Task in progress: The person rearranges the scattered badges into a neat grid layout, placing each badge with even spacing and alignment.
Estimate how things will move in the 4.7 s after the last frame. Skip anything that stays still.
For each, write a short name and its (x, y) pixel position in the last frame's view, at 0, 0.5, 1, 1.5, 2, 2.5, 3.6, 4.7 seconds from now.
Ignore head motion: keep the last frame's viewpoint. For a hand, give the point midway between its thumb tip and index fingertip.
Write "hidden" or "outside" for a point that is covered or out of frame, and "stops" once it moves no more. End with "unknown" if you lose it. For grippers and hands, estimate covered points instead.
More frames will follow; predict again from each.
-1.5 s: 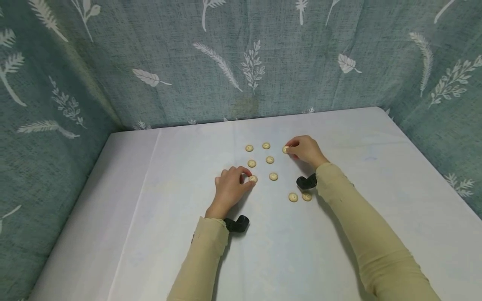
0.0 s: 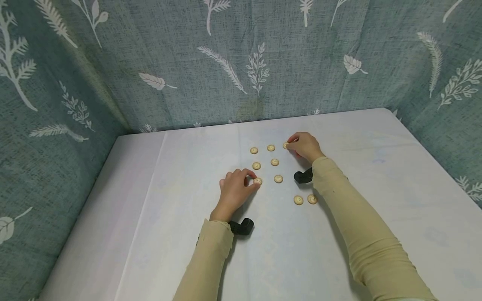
right hand: (281, 144) (281, 144) (280, 144) (280, 144) (280, 144) (280, 143) (281, 144) (293, 159)

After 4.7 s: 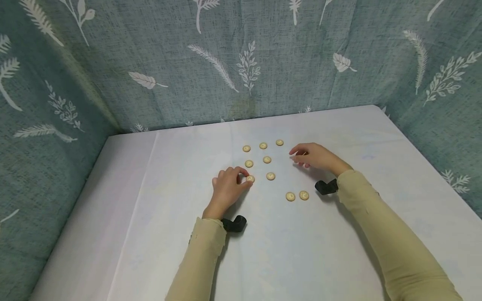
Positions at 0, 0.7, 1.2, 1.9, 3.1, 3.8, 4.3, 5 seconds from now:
round cream badge: (290, 196) (290, 196) (290, 196) (290, 195) (289, 189) (287, 185) (290, 179) (294, 176)
right hand: (284, 157) (282, 179) (282, 185) (282, 195) (280, 191) (278, 189) (280, 180) (285, 176)

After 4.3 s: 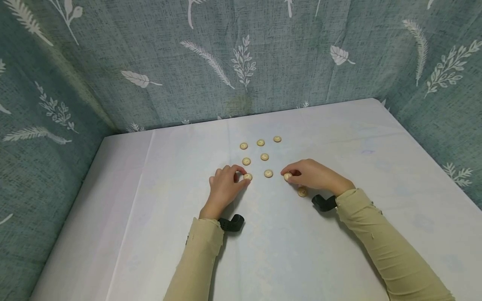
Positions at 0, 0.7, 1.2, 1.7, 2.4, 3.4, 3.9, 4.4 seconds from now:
round cream badge: (288, 176) (292, 173) (291, 172) (291, 166) (291, 161) (287, 152) (285, 153) (283, 153)
right hand: (277, 178) (283, 174) (283, 173) (282, 167) (282, 161) (279, 152) stops

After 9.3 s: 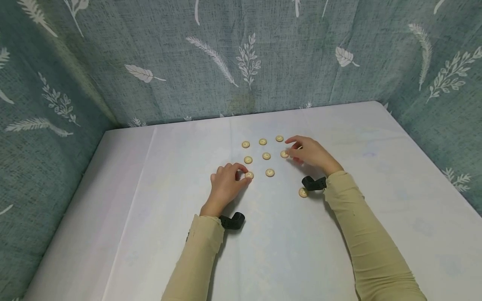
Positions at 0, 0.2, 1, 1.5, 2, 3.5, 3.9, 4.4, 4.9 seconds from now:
round cream badge: (303, 192) (303, 192) (303, 192) (303, 192) (303, 192) (303, 188) (300, 184) (297, 176) (292, 170)
right hand: (279, 147) (277, 145) (284, 159) (291, 180) (297, 192) (294, 189) (292, 183) (290, 176) (285, 169)

